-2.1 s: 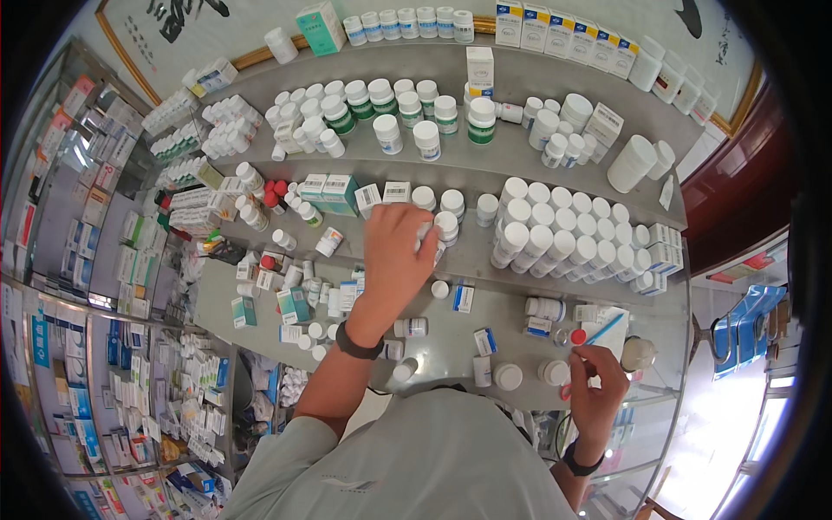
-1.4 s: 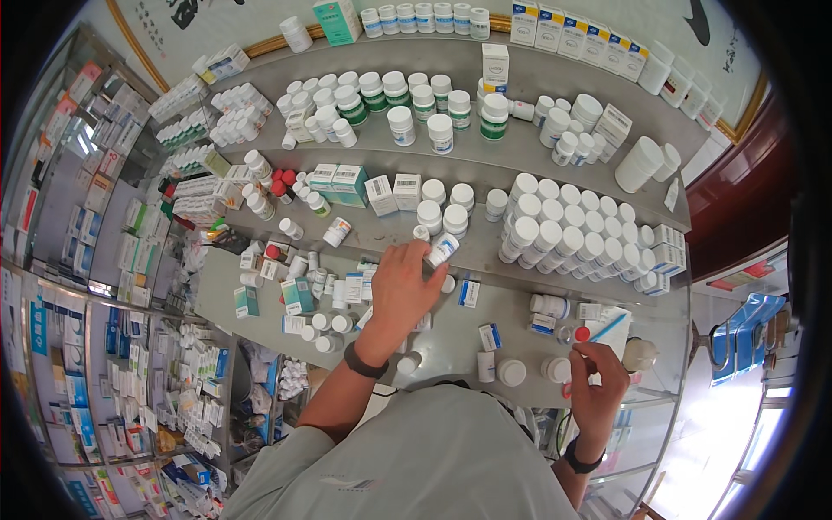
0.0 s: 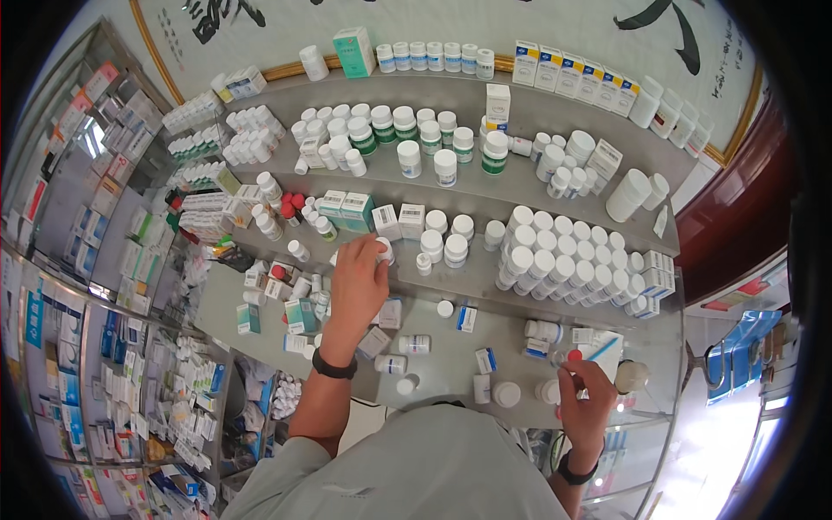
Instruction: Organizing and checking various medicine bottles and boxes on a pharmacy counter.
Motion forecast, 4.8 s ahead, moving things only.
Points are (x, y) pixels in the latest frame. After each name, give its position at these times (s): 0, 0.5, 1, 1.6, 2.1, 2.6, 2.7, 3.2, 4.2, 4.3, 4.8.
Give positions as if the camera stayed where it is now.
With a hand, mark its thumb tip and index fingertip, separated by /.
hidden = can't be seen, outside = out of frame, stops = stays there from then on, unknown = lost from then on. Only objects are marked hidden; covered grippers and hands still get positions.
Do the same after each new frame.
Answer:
small white and blue medicine box: (486, 360) (486, 360) (486, 360) (486, 360) (486, 360) (486, 360) (486, 360) (484, 350) (498, 348) (481, 336) (453, 333)
small white pill bottle: hidden hidden hidden hidden hidden hidden hidden (631, 301) (630, 303) (628, 300) (610, 321)
left hand: (381, 262)/(381, 247) (378, 260)/(380, 246) (375, 267)/(376, 254) (336, 289)/(337, 279) (325, 328)/(323, 319) (304, 333)/(299, 322) (304, 330)/(298, 319) (324, 315)/(320, 304) (480, 359)/(489, 329) (465, 350)/(473, 320) (442, 341)/(443, 314)
right hand: (565, 371)/(568, 367) (564, 371)/(568, 366) (564, 377)/(568, 370) (606, 397)/(606, 389) (558, 395)/(561, 385) (514, 398)/(521, 370) (515, 389)/(522, 361) (478, 356)/(492, 352) (630, 326)/(635, 311) (629, 319)/(634, 305) (604, 329)/(616, 319)

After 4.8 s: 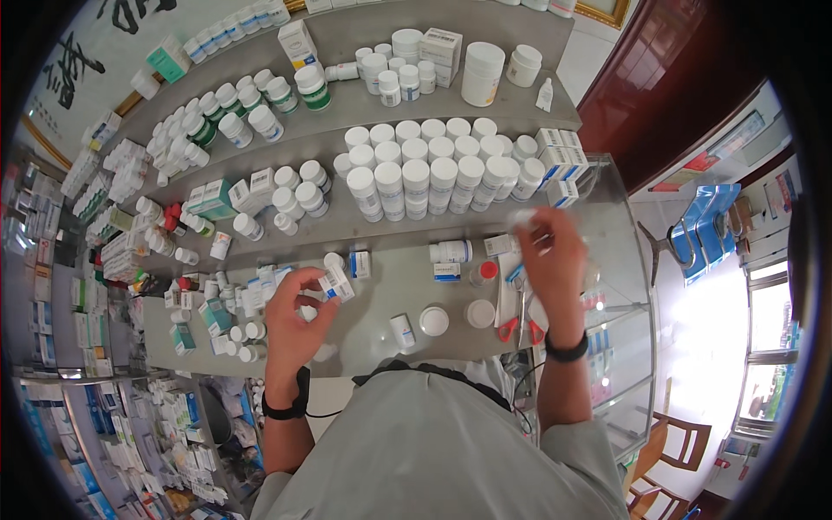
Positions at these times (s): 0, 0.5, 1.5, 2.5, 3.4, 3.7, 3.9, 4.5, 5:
small white and blue medicine box: (337, 285) (354, 280) (549, 210) (549, 197) stops
small white and blue medicine box: (446, 272) (446, 272) (446, 272) (446, 272) (583, 204) (579, 188) stops
small white pill bottle: (523, 221) (483, 246) (400, 295) stops
left hand: (333, 296)/(322, 269) (353, 295)/(344, 268) (391, 291)/(388, 261) (382, 293)/(378, 277) (370, 288)/(364, 270) (369, 290)/(362, 273) (363, 289)/(356, 273) (361, 291)/(356, 273) (365, 296)/(359, 280)
right hand: (516, 231)/(527, 217) (410, 308)/(401, 295) (540, 217)/(553, 208) (469, 279)/(466, 270) (578, 213)/(595, 211) (577, 198)/(596, 192) (572, 197)/(594, 186) (573, 200)/(593, 188) (468, 274)/(462, 266)

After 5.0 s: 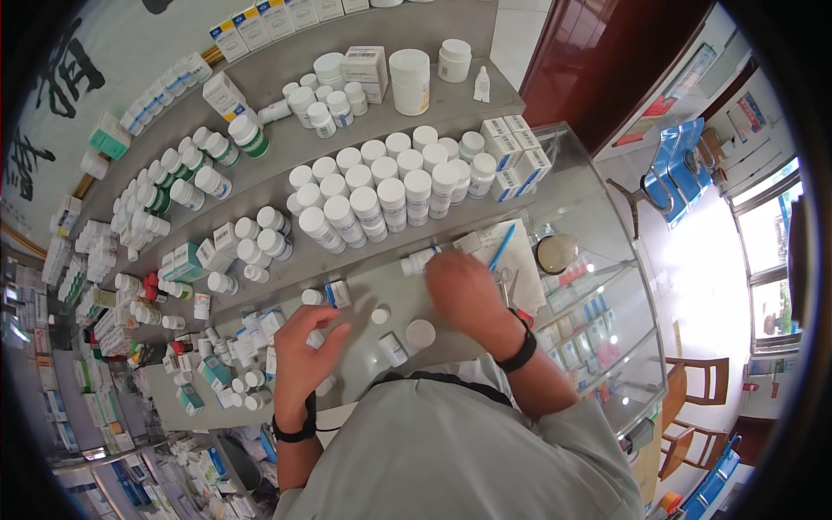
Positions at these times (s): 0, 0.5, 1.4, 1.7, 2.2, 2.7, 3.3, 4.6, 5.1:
small white and blue medicine box: (468, 243) (467, 244) (536, 234) (522, 201) (515, 175) (515, 166) hidden (516, 165) (516, 165)
small white pill bottle: (380, 315) (380, 315) (380, 315) (380, 315) (380, 315) (380, 315) (380, 315) (415, 311) (554, 135)
left hand: (346, 325)/(336, 311) (344, 322)/(337, 306) (328, 314)/(320, 299) (325, 316)/(317, 301) (320, 317)/(314, 305) (320, 321)/(311, 308) (305, 320)/(296, 310) (326, 343)/(322, 330) (319, 340)/(313, 326)
right hand: (442, 279)/(435, 273) (482, 256)/(478, 248) (524, 239)/(540, 220) (517, 214)/(531, 192) (520, 197)/(521, 181) (529, 188)/(526, 175) (532, 186)/(529, 172) (427, 311)/(421, 288) (554, 143)/(562, 123)

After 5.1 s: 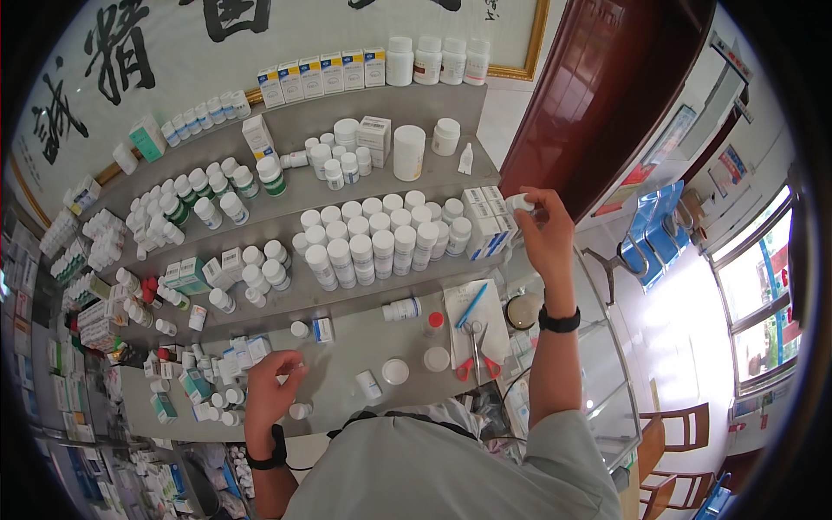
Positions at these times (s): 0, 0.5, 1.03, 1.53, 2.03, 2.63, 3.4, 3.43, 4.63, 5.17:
small white pill bottle: (519, 204) (490, 185) (497, 184) stops
white bottle with blue-striped label: hidden hidden (288, 372) (288, 372) (298, 373) (306, 376) stops
white round-capped medicine bottle: hidden hidden hidden hidden hidden hidden hidden hidden (299, 294) (309, 265)
left hand: (302, 369)/(297, 356) (284, 380)/(277, 368) (253, 396)/(246, 384) (280, 384)/(275, 372) (298, 379)/(293, 366) (305, 381)/(305, 371) (252, 360)/(254, 337) (247, 361)/(250, 336) (308, 298)/(296, 280) (313, 272)/(304, 258)
right hand: (521, 211)/(528, 194) (507, 192)/(503, 174) (557, 222)/(563, 201) (544, 275)/(546, 259) (520, 309)/(520, 293) (499, 320)/(496, 306) (475, 333)/(471, 322) (471, 333)/(468, 323) (451, 353)/(451, 343) (444, 354)/(443, 344)

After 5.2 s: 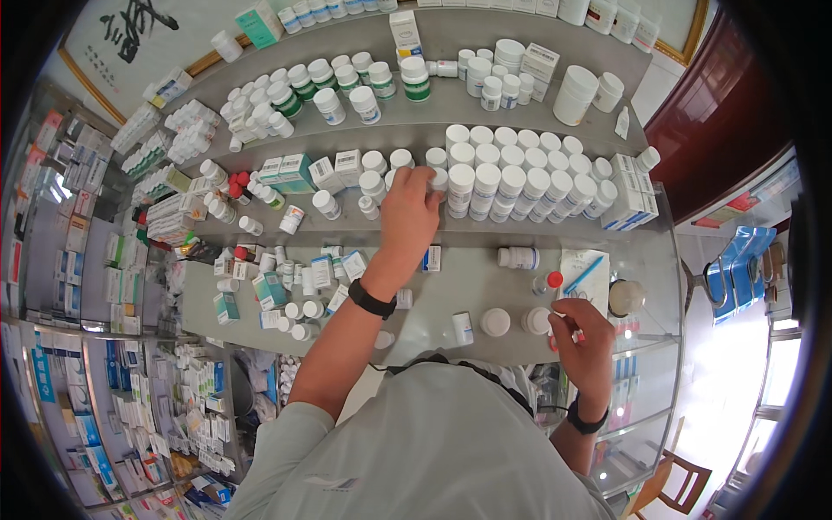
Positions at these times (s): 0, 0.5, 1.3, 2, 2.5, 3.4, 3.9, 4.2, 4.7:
larger white bottle with blue label: (519, 257) (519, 257) (511, 245) (522, 278) (523, 284) (553, 259) (509, 279) stops
left hand: (438, 192)/(431, 175) (357, 200)/(345, 184) (310, 270)/(304, 259) (345, 273)/(340, 260) (412, 301)/(412, 279) (410, 291)/(407, 266) (392, 282)/(388, 260) (296, 270)/(287, 254) (255, 297)/(248, 287)
right hand: (555, 317)/(559, 306) (556, 311)/(557, 300) (503, 266)/(502, 256) (515, 289)/(527, 260) (517, 296)/(531, 265) (558, 267)/(572, 240) (520, 287)/(516, 263) stops

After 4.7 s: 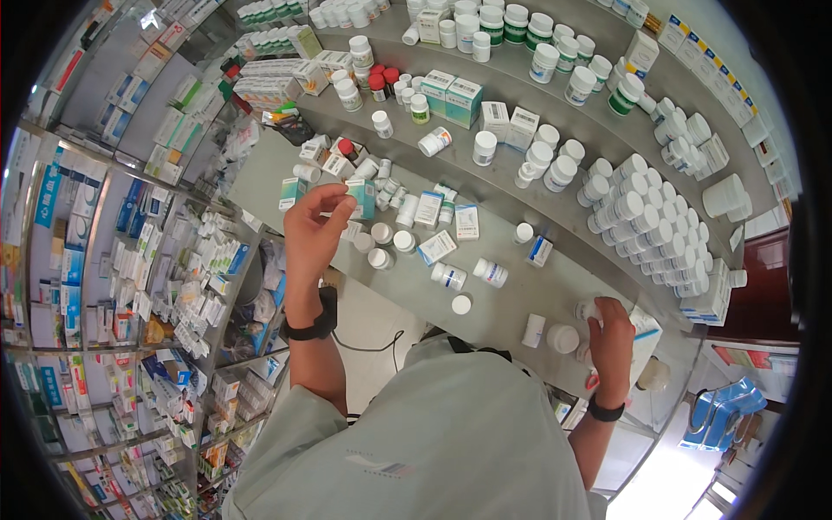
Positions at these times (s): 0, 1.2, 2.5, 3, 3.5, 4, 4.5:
larger white bottle with blue label: (589, 311) (591, 309) (582, 307) (724, 285) (720, 257) stops
left hand: (351, 200)/(347, 186) (322, 225)/(319, 216) (338, 212)/(336, 201) (340, 211)/(338, 202) (333, 213)/(330, 204) (340, 200)/(337, 191) (351, 195)/(347, 183)
right hand: (594, 319)/(598, 298) (596, 315)/(603, 295) (596, 323)/(601, 304) (721, 290)/(733, 285) (720, 264)/(730, 253) (730, 292)/(743, 280) (713, 299)/(725, 286)

